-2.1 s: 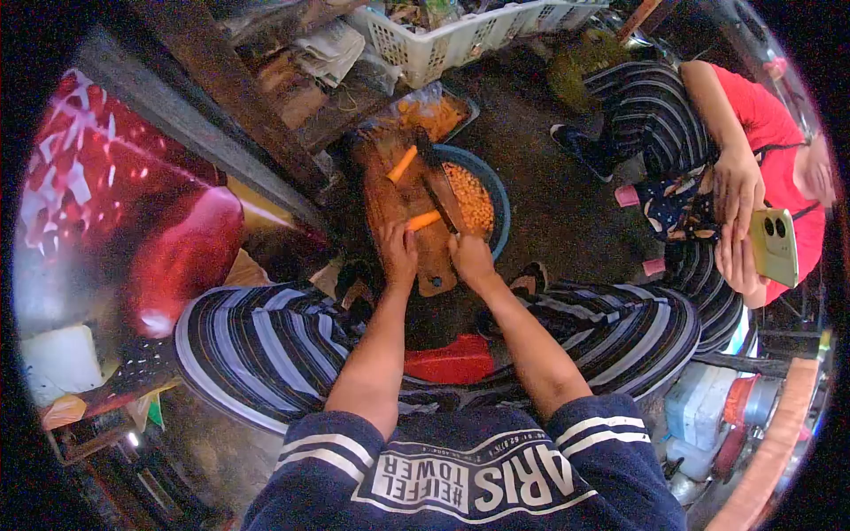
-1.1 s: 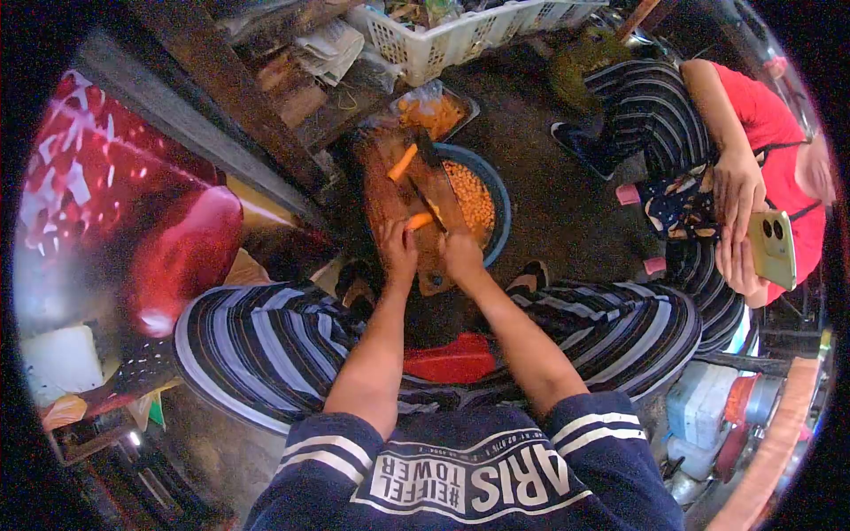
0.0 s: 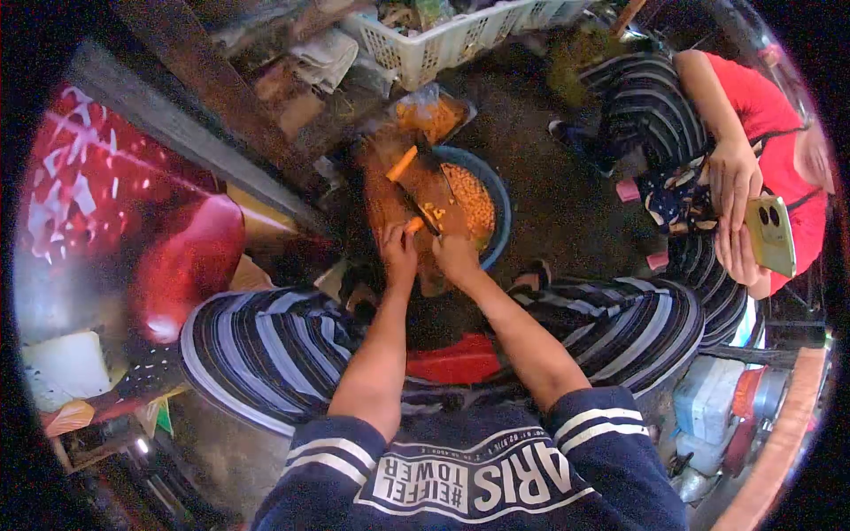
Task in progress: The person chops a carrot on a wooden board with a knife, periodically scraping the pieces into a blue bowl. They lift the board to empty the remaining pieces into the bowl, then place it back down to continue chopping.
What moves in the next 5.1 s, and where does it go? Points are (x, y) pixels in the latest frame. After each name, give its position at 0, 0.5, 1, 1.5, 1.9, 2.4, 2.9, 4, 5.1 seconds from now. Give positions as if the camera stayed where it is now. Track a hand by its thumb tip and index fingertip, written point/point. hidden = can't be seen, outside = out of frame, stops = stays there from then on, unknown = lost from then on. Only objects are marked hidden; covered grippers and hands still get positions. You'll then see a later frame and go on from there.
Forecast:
kitchen knife: (418, 210) (416, 214) (410, 218) (409, 216) (407, 225) (407, 227) (417, 222) (466, 197) (455, 197)
bunch of carrot strips: (413, 226) (412, 226) (408, 230) (405, 231) (425, 217) (425, 217) (431, 215) hidden hidden
long carrot piece: (401, 163) (401, 163) (401, 163) (401, 163) (401, 163) (401, 163) (401, 163) (416, 191) (419, 201)
left hand: (411, 228)/(408, 223) (407, 232)/(407, 226) (406, 232)/(406, 225) (406, 230)/(403, 222) (405, 235)/(400, 230) (403, 234)/(399, 229) (396, 223)/(397, 222) (411, 210)/(404, 201) (456, 191)/(453, 184)
right hand: (434, 238)/(445, 244) (433, 243)/(443, 250) (425, 247)/(436, 255) (424, 243)/(433, 249) (422, 260)/(433, 262) (424, 259)/(435, 265) (436, 250)/(447, 257) (481, 228)/(494, 229) (535, 221)/(541, 222)

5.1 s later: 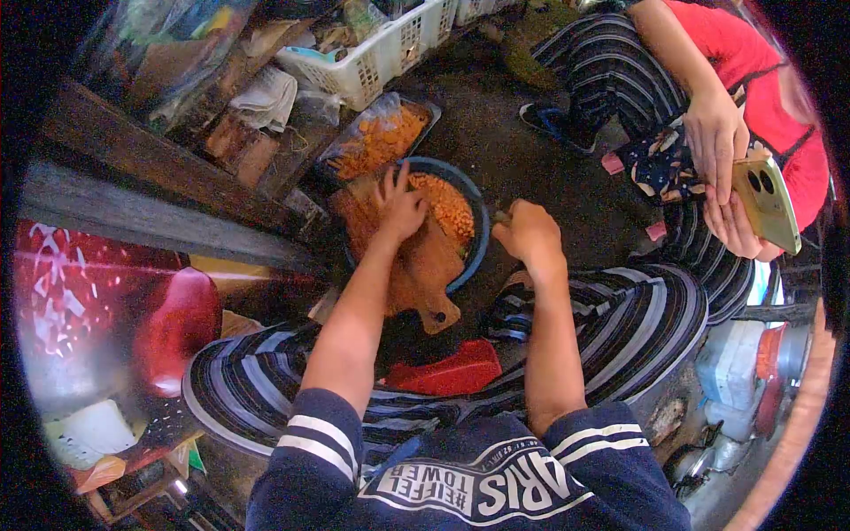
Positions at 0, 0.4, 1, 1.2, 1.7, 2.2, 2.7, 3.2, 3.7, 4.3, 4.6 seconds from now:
kitchen knife: (422, 211) (417, 213) (398, 224) (397, 224) (395, 223) (394, 228) (393, 228) (401, 213) (419, 211) stops
long carrot piece: (390, 221) (392, 224) (398, 232) (397, 233) (395, 224) (390, 224) (394, 222) (390, 222) (400, 235) stops
left hand: (424, 204)/(421, 196) (391, 233)/(385, 215) (404, 236)/(391, 213) (401, 233)/(394, 217) (391, 226)/(388, 225) (391, 239)/(390, 224) (390, 239)/(390, 225) (396, 235)/(389, 220) (389, 247)/(390, 234) (383, 250)/(383, 240) (384, 249)/(383, 242)
right hand: (502, 224)/(512, 223) (427, 246)/(439, 242) (419, 251)/(422, 237) (416, 253)/(427, 249) (413, 259)/(425, 261) (410, 257)/(423, 256) (405, 263)/(418, 261) (417, 245)/(427, 232) (436, 244)/(448, 245) (430, 244)/(442, 248) (431, 248)/(444, 249)

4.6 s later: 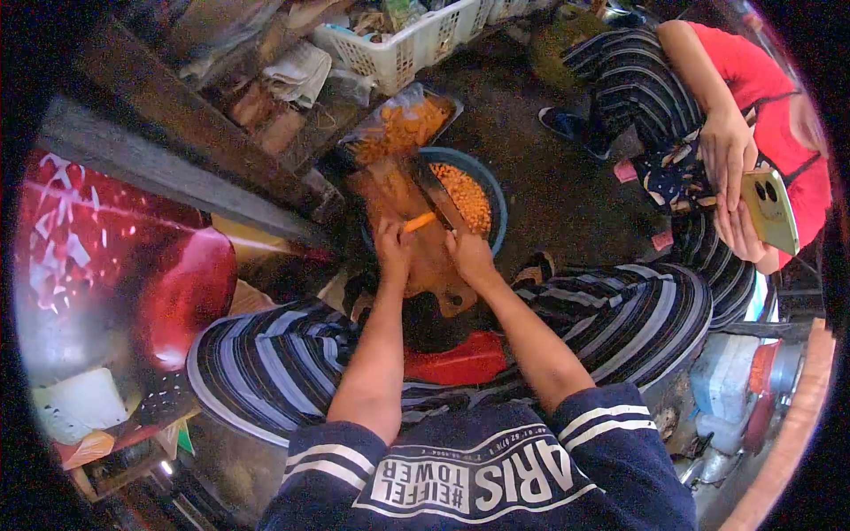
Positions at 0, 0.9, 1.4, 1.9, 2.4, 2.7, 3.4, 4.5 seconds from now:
kitchen knife: (437, 199) (423, 212) (420, 212) (412, 220) (409, 223) (408, 217) (405, 224) (409, 237)
long carrot piece: (418, 222) (414, 226) (411, 228) (408, 231) (404, 232) (403, 232) (400, 235) (425, 218)
right hand: (450, 236)/(462, 237) (441, 238)/(452, 248) (435, 235)/(447, 239) (433, 248)/(444, 251) (428, 247)/(440, 252) (427, 243)/(438, 249) (425, 245)/(437, 255) (426, 263)/(437, 272)

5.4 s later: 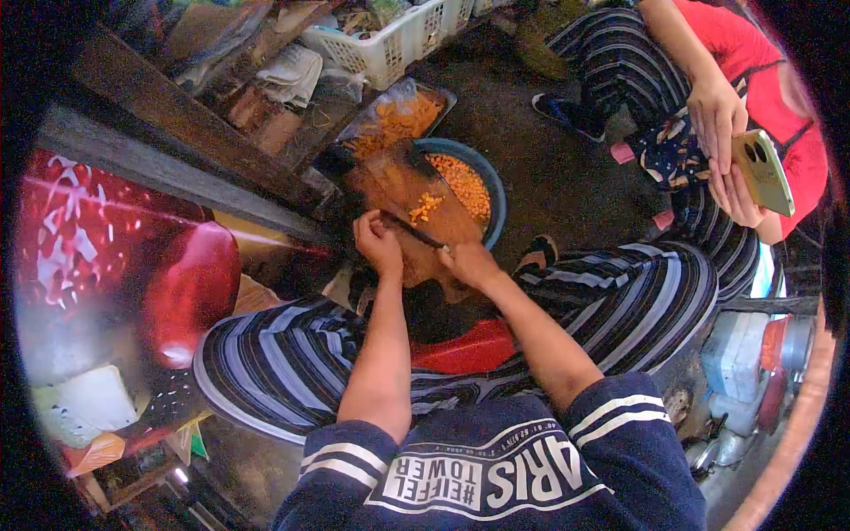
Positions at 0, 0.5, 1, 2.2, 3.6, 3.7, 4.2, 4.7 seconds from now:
kitchen knife: (414, 232) (460, 185) (467, 181) (427, 218) (456, 193) (483, 152) (520, 122) (512, 122)
wooden cutting board: (413, 218) (413, 218) (413, 218) (413, 218) (422, 205) (432, 185) (462, 143) (458, 146)
left hand: (379, 227)/(379, 214) (447, 217)/(451, 193) (448, 198)/(442, 178) (376, 200)/(376, 191) (368, 214)/(359, 200) (371, 209)/(366, 194) (408, 206)/(394, 202) (411, 187)/(399, 182)
right hand: (442, 249)/(453, 249) (476, 206)/(476, 223) (488, 203)/(496, 197) (459, 233)/(463, 225) (476, 244)/(479, 237) (484, 213)/(487, 211) (508, 167)/(515, 172) (502, 164)/(510, 172)

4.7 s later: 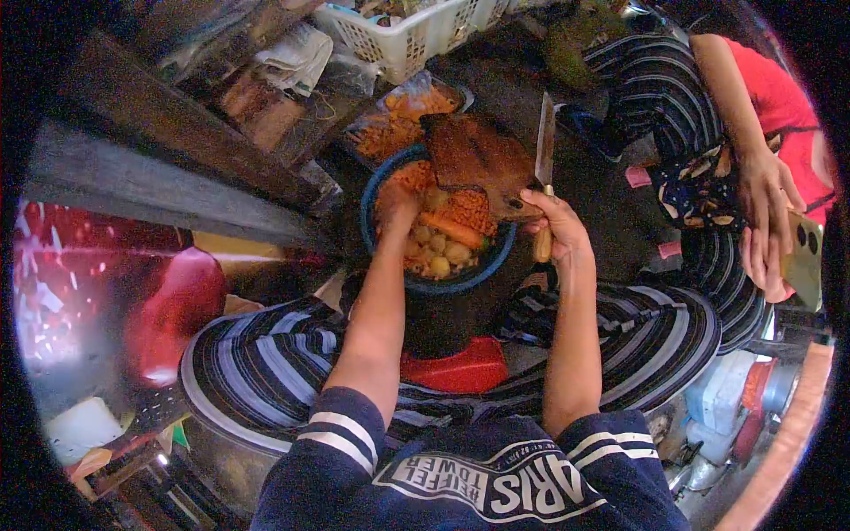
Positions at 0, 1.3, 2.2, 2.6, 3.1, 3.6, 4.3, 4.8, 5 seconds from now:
kitchen knife: (545, 146) (541, 139) (522, 159) (494, 191) (492, 192) (484, 206) (435, 243) (429, 213) (421, 213)
wooden cutting board: (479, 162) (479, 162) (476, 169) (465, 186) (465, 183) (460, 188) (404, 223) stops
thick peeled carrot: hidden (419, 201) (397, 180) (394, 199) (403, 206) (381, 179) (384, 193) (392, 198) (384, 206)
left hand: (417, 192)/(405, 185) (431, 185)/(420, 166) (399, 195)/(389, 196) (403, 211)/(392, 206) (400, 210)/(390, 196) (374, 191)/(374, 193) (375, 203)/(368, 200) (401, 201)/(383, 193) (395, 204)/(378, 201)
right hand: (528, 192)/(534, 200) (521, 193)/(526, 199) (516, 212)/(522, 217) (500, 241)/(508, 243) (501, 241)/(507, 243) (498, 252)/(503, 255) (447, 286)/(459, 280) (438, 245)/(449, 235) (433, 243)/(446, 236)

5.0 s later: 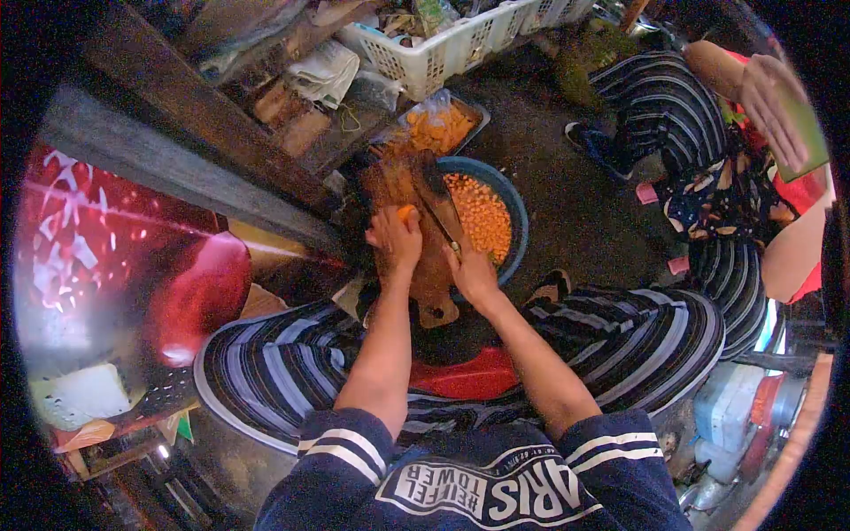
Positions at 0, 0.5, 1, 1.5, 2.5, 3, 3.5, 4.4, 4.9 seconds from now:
kitchen knife: (437, 222) (423, 226) (418, 222) (418, 225) (474, 119) (424, 223) (420, 222) (409, 215) (406, 220)
left hand: (413, 213)/(397, 210) (405, 217)/(389, 213) (404, 217)/(390, 214) (408, 220)/(391, 213) (410, 215)/(394, 199) (409, 213)/(388, 200) (395, 203)/(393, 200) (397, 202)/(394, 203) (392, 208)/(390, 206)
right hand: (447, 250)/(460, 244) (440, 261)/(455, 261) (434, 255)/(448, 260) (433, 251)/(444, 247) (464, 155)/(465, 162) (438, 257)/(449, 254) (431, 258)/(446, 254) (422, 252)/(438, 251) (419, 258)/(430, 256)

